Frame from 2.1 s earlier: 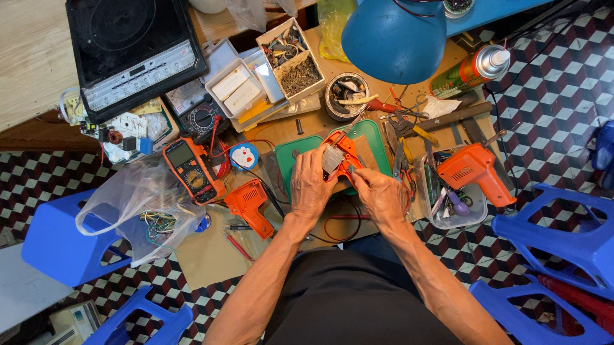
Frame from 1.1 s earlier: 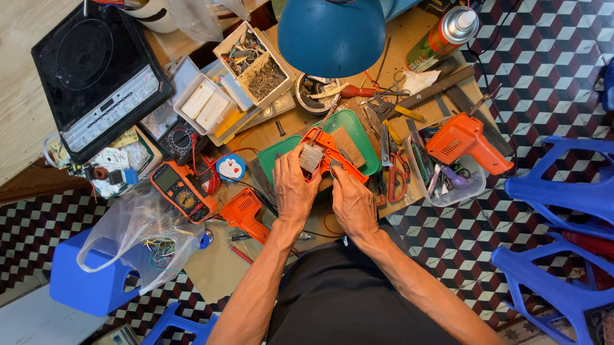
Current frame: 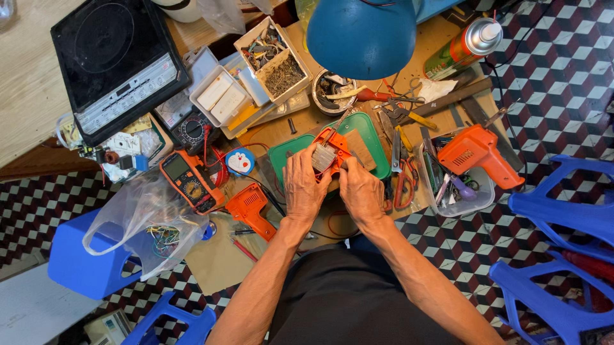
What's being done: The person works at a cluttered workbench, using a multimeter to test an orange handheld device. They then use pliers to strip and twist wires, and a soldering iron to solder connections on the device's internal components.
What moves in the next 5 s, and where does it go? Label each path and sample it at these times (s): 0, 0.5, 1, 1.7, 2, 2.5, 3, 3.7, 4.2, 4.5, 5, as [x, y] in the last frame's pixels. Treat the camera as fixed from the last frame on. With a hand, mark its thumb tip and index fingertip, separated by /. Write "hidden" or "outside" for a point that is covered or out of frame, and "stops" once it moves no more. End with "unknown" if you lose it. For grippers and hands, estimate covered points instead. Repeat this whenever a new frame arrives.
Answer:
opened orange soldering gun with exposed transformer: [330, 153] [331, 155] [334, 157] [334, 157] [330, 156] [327, 154] [324, 153] [324, 157] [321, 164] stops
left hand: [329, 171]/[313, 145] [328, 171]/[313, 145] [327, 171]/[313, 145] [328, 172]/[313, 145] [320, 182]/[299, 147] [297, 192]/[286, 179] [311, 199]/[305, 189] [313, 224]/[308, 216] [337, 232]/[332, 226] [324, 212]/[321, 209] [312, 194]/[293, 184]
right hand: [341, 169]/[346, 166] [344, 181]/[345, 174] [356, 198]/[365, 178] [353, 189]/[358, 187] [351, 188]/[358, 185] [348, 185]/[355, 181] [348, 185]/[355, 179] [363, 178]/[367, 171] [356, 177]/[355, 176] [354, 178]/[355, 176] [338, 165]/[337, 160]

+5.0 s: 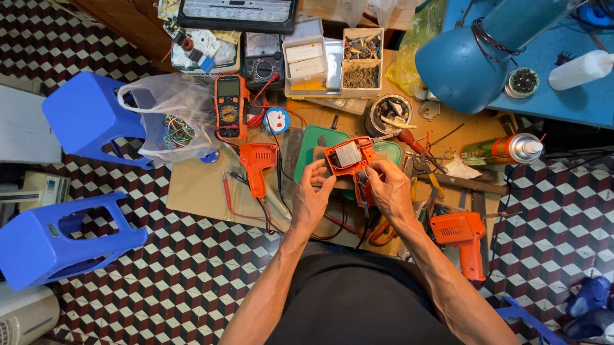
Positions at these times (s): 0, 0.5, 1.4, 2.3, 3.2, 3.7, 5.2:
opened orange soldering gun with exposed transformer: [353, 161] [351, 159] [354, 161] [352, 161] [359, 163] [361, 165] [364, 172]
left hand: [333, 179]/[321, 163] [334, 169]/[335, 169] [338, 171]/[335, 173] [345, 180]/[333, 146] [351, 170]/[351, 145] [356, 172]/[358, 145] [353, 183]/[353, 179]
right hand: [368, 170]/[368, 167] [359, 168]/[357, 161] [361, 196]/[366, 195] [359, 192]/[363, 194] [361, 192]/[364, 194] [357, 190]/[359, 195] [352, 207]/[355, 212]

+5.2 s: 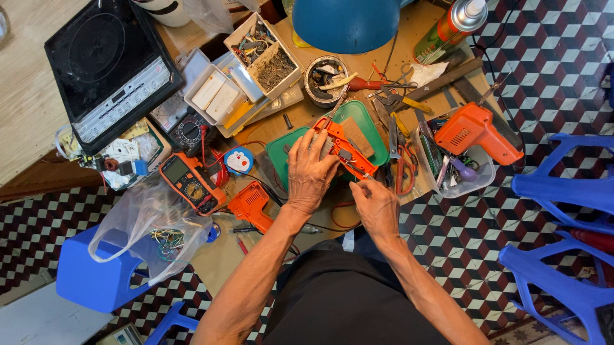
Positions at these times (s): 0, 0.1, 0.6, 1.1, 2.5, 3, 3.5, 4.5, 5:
opened orange soldering gun with exposed transformer: [339, 147] [339, 146] [339, 145] [337, 144] [339, 143] [338, 141] [330, 144] [327, 138] [327, 138]
red-handled scissors: [402, 163] [402, 163] [402, 163] [402, 163] [402, 163] [402, 163] [402, 163] [397, 166] [419, 214]
short thin green wire: hidden hidden hidden hidden hidden hidden hidden [350, 183] [366, 140]
left hand: [337, 165]/[333, 161] [337, 165]/[333, 161] [336, 166]/[333, 161] [336, 167]/[333, 161] [335, 168]/[332, 162] [338, 172]/[338, 160] [352, 180]/[352, 172] [345, 182]/[348, 181] [356, 151]/[355, 149]
right hand: [353, 185]/[358, 186] [352, 184]/[358, 187] [358, 181]/[360, 176] [359, 172]/[358, 166] [355, 170]/[356, 166] [355, 169]/[357, 165] [362, 174]/[361, 172] [394, 176]/[405, 173] [399, 205]/[406, 210]

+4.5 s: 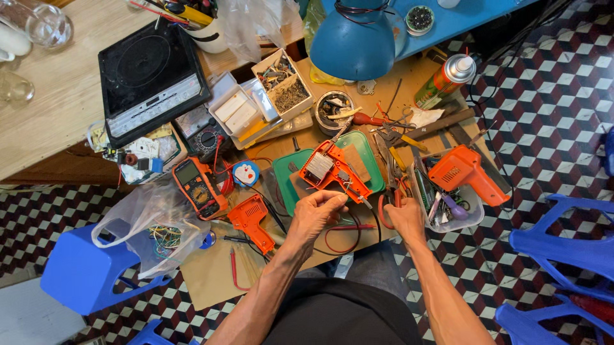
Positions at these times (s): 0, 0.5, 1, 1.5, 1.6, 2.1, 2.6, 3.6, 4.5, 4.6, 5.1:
red-handled scissors: [391, 196] [404, 228] [402, 185] [417, 183] [428, 190] [467, 231] [470, 232] [411, 181] [396, 207] stops
short thin green wire: [346, 200] [362, 162] [376, 153] [388, 157] [402, 163] [454, 195] [444, 189] [378, 168] [340, 174] [342, 174] [337, 171]
left hand: [341, 198]/[345, 199] [353, 170]/[353, 169] [373, 157]/[370, 155] [387, 159]/[385, 157] [399, 163]/[396, 161] [455, 201]/[451, 200] [441, 189]/[439, 190] [378, 170]/[378, 170] [336, 181]/[335, 178] [336, 180]/[336, 178] [331, 176]/[330, 175]
right hand: [388, 208]/[399, 207] [388, 225]/[396, 233] [390, 190]/[391, 202] [408, 185]/[412, 205] [422, 188]/[421, 210] [469, 228]/[453, 248] [480, 230]/[462, 238] [408, 187]/[413, 202] [428, 193]/[439, 188] [429, 191]/[437, 185] [455, 161]/[454, 158]

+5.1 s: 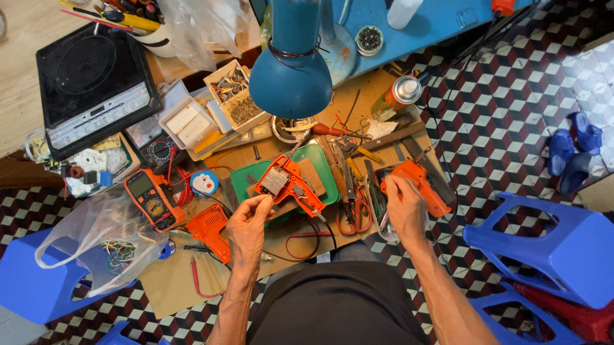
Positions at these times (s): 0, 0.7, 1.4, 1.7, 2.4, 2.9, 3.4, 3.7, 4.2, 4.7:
yellow-handled pliers: [356, 154] [340, 159] [308, 182] [298, 183] [297, 190] stops
short thin green wire: [273, 195] [278, 180] [276, 172] stops
left hand: [266, 201]/[268, 198] [273, 184]/[281, 184] [272, 174]/[273, 172] [275, 174]/[275, 171] [276, 176]/[277, 175] stops
right hand: [390, 184]/[391, 180] [348, 155]/[347, 148] [302, 190]/[302, 192] [296, 192]/[298, 186] [293, 199]/[292, 170] stops

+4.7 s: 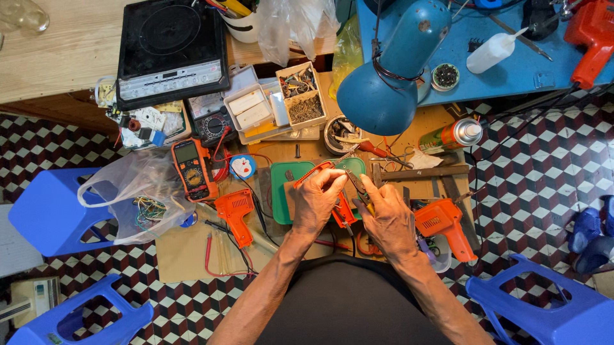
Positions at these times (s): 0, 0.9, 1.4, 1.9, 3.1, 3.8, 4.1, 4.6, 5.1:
yellow-handled pliers: [364, 196] [363, 194] [378, 200] [381, 196] [398, 169] stops
short thin green wire: [346, 173] [347, 176] [359, 178] [363, 175] [342, 204] [354, 216] [369, 210] [373, 204] [372, 199]
left hand: [344, 178]/[344, 174] [346, 179]/[345, 176] [356, 180]/[357, 178] [361, 177]/[362, 180] [348, 183]/[360, 189] [357, 189]/[368, 195] [366, 197]/[368, 195] [373, 201]/[363, 201] [365, 197]/[366, 196]
right hand: [355, 205]/[363, 176] [359, 201]/[365, 177] [372, 206]/[377, 178] [373, 199]/[372, 182] [377, 176]/[366, 173] [372, 181]/[366, 180] [376, 183]/[371, 185] [373, 185]/[372, 190] [374, 183]/[366, 186]

